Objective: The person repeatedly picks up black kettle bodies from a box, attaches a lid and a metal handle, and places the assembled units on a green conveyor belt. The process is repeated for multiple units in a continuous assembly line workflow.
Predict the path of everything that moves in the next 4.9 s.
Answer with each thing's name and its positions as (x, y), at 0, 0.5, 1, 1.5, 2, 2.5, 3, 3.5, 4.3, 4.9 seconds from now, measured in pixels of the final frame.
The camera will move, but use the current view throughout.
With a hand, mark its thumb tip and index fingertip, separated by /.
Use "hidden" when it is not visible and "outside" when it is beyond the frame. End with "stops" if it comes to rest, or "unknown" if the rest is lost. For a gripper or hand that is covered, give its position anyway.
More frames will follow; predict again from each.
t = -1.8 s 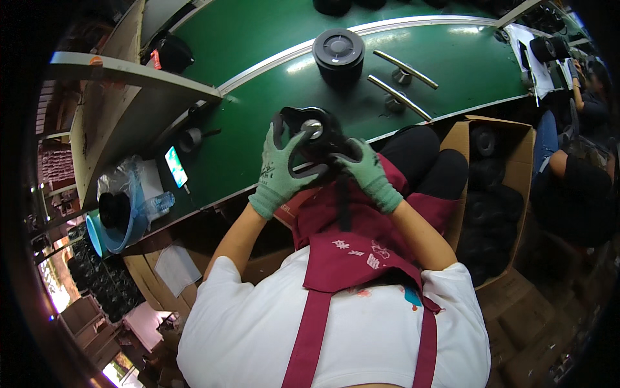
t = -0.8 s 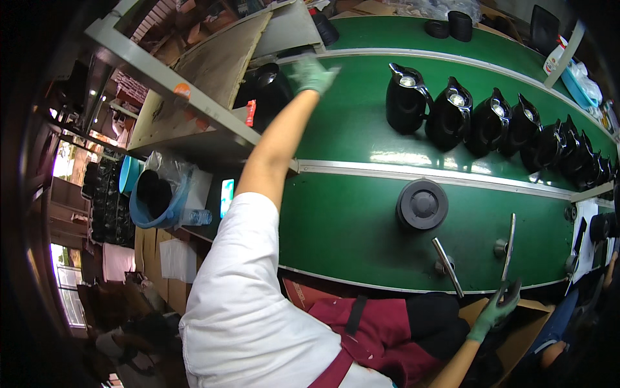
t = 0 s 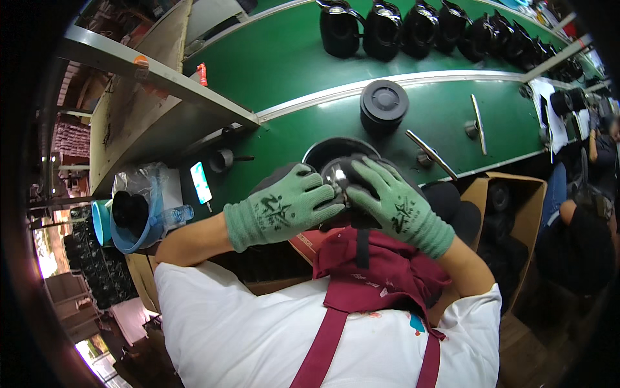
glossy black kettle body: (341, 179) (397, 217) (374, 232) (319, 199) (373, 217) (406, 249) (417, 256) (422, 267) (425, 269) (437, 267)
round black screw cap: (385, 100) (385, 100) (385, 100) (383, 98) (432, 208) (454, 251) (465, 257) (461, 272) (466, 273) hidden
left hand: (316, 209)/(337, 193) (345, 227)/(357, 195) (341, 235)/(349, 203) (314, 221)/(316, 200) (336, 222)/(345, 203) (358, 220)/(366, 202) (363, 220)/(375, 209) (379, 241)/(392, 218) (386, 246)/(403, 214) (413, 252)/(433, 218)
right hand: (367, 215)/(353, 186) (423, 250)/(440, 221) (420, 227)/(421, 205) (362, 110)/(374, 71) (421, 239)/(441, 182) (464, 269)/(456, 220) (474, 275)/(470, 235) (452, 273)/(463, 238) (449, 269)/(469, 238) (446, 267)/(465, 241)

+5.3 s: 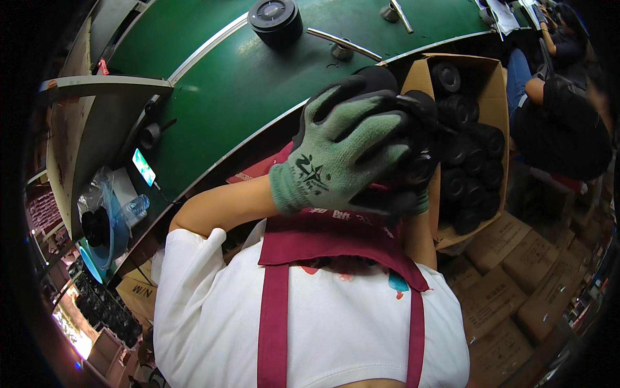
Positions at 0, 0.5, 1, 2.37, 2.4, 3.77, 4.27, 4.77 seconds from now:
glossy black kettle body: (392, 145) (403, 166) (392, 147) (390, 152) stops
metal T-handle wrench: (343, 47) (343, 47) (343, 47) (402, 114) (401, 115) (416, 127) (378, 123) (382, 59)
left hand: (381, 195)/(396, 149) (397, 207)/(402, 174) (380, 165)/(387, 103) (408, 100)/(396, 97) (406, 107)/(394, 99) (430, 101)/(443, 96) (404, 115)/(383, 106) (363, 101)/(363, 89)
right hand: (400, 151)/(413, 125) (404, 157)/(411, 133) (411, 126)/(415, 96) (412, 122)/(413, 101) (412, 120)/(411, 98) (416, 192)/(408, 175) (364, 67)/(358, 71) (408, 39)/(407, 53)

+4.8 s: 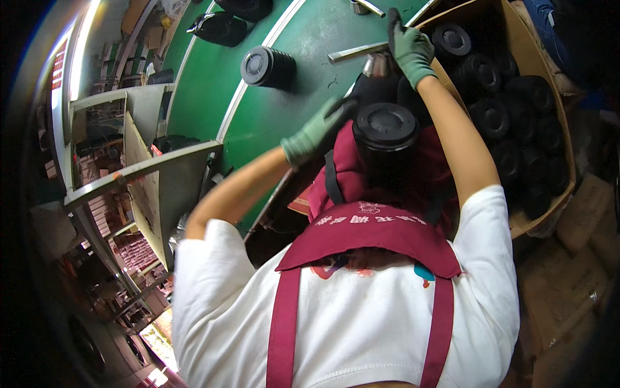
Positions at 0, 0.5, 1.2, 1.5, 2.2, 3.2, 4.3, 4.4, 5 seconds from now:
glossy black kettle body: (387, 155) (387, 155) (392, 157) (413, 165) (416, 145) stops
round black screw cap: (386, 125) (386, 125) (379, 124) (382, 130) (416, 33) (283, 28) stops
metal T-handle wrench: (375, 55) (337, 54) stops
left hand: (354, 111)/(357, 97) (274, 96)/(282, 79) (379, 151)/(380, 94) (392, 161)/(389, 98) (359, 98)/(355, 72) outside outside stops
right hand: (389, 23)/(402, 35) (420, 83)/(414, 58) (408, 150)/(394, 117) (407, 139)/(402, 117) (445, 36)/(436, 25) outside unknown

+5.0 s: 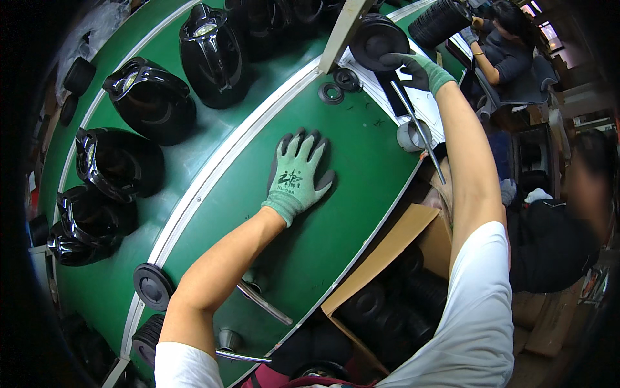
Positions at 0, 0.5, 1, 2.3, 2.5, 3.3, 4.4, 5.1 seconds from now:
glossy black kettle body: (320, 373) (320, 373) (320, 373) (320, 373) (320, 373) (320, 373) (325, 364) outside
stack of black caps: (378, 44) (368, 52) (370, 59) (348, 144) (364, 107) (302, 244) stops
round black screw cap: hidden hidden hidden hidden hidden hidden (284, 354) (251, 337)
left hand: (330, 176)/(325, 140) (328, 172)/(320, 140) (329, 174)/(322, 141) (293, 193)/(278, 163) (299, 195)/(283, 163) (291, 186)/(286, 167) outside outside
right hand: (387, 61)/(389, 54) (369, 68)/(391, 34) (368, 69)/(404, 27) (368, 137)/(361, 127) (375, 95)/(365, 95) (497, 201)/(507, 174) (289, 360)/(282, 336) outside

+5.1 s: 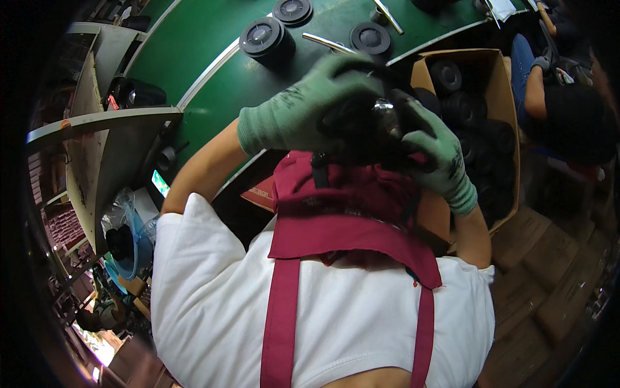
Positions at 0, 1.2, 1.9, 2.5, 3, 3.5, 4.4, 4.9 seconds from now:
glossy black kettle body: (368, 121) (338, 146) (299, 127) (322, 126) (325, 125) (322, 128) (341, 130) (335, 138)
round black screw cap: (370, 39) (370, 39) (370, 40) (393, 109) (400, 119) (399, 123) (419, 125) (420, 136)
left hand: (352, 125)/(378, 86) (296, 148)/(302, 116) (280, 159)/(279, 140) (277, 137)/(287, 124) (278, 131)/(291, 116) (269, 137)/(283, 122) (319, 130)/(318, 99) (292, 137)/(304, 123)
right hand: (399, 159)/(405, 133) (383, 144)/(380, 111) (355, 50)/(381, 22) (398, 133)/(400, 85) (401, 145)/(411, 93) (400, 148)/(404, 96) (425, 133)/(422, 98) (405, 150)/(410, 99)

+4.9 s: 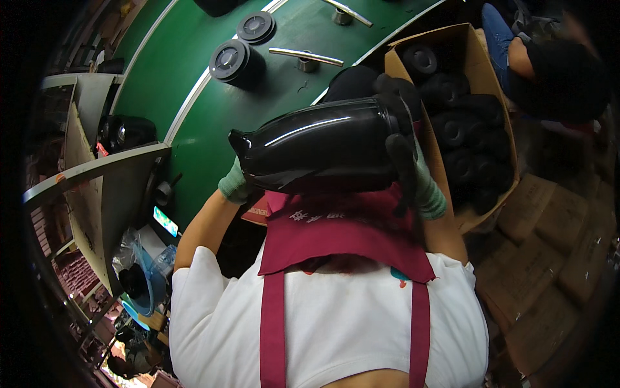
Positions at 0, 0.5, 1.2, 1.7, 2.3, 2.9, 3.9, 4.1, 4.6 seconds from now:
glossy black kettle body: (318, 147) (329, 149) (333, 142) (327, 135) (372, 146) (382, 169) (382, 135) stops
metal T-handle wrench: (306, 58) (306, 58) (306, 58) (306, 58) (306, 58) (306, 58) (382, 105) (375, 112) (366, 118)
round black screw cap: (399, 131) (416, 139) (418, 131) (419, 124) hidden hidden (381, 117) stops
left hand: (275, 154)/(285, 138) (266, 135)/(286, 119) (285, 137)/(293, 116) (277, 135)/(286, 117) (360, 187)/(360, 145) (367, 210)/(374, 185) (368, 114)/(387, 87) (361, 122)/(382, 96) (358, 121)/(367, 101)
right hand: (384, 148)/(382, 95) (402, 144)/(399, 105) (398, 149)/(396, 114) (389, 146)/(401, 105) (374, 154)/(399, 115) (374, 167)/(390, 129) (464, 89)/(437, 73) (427, 128)/(406, 116) (417, 125)/(401, 120)

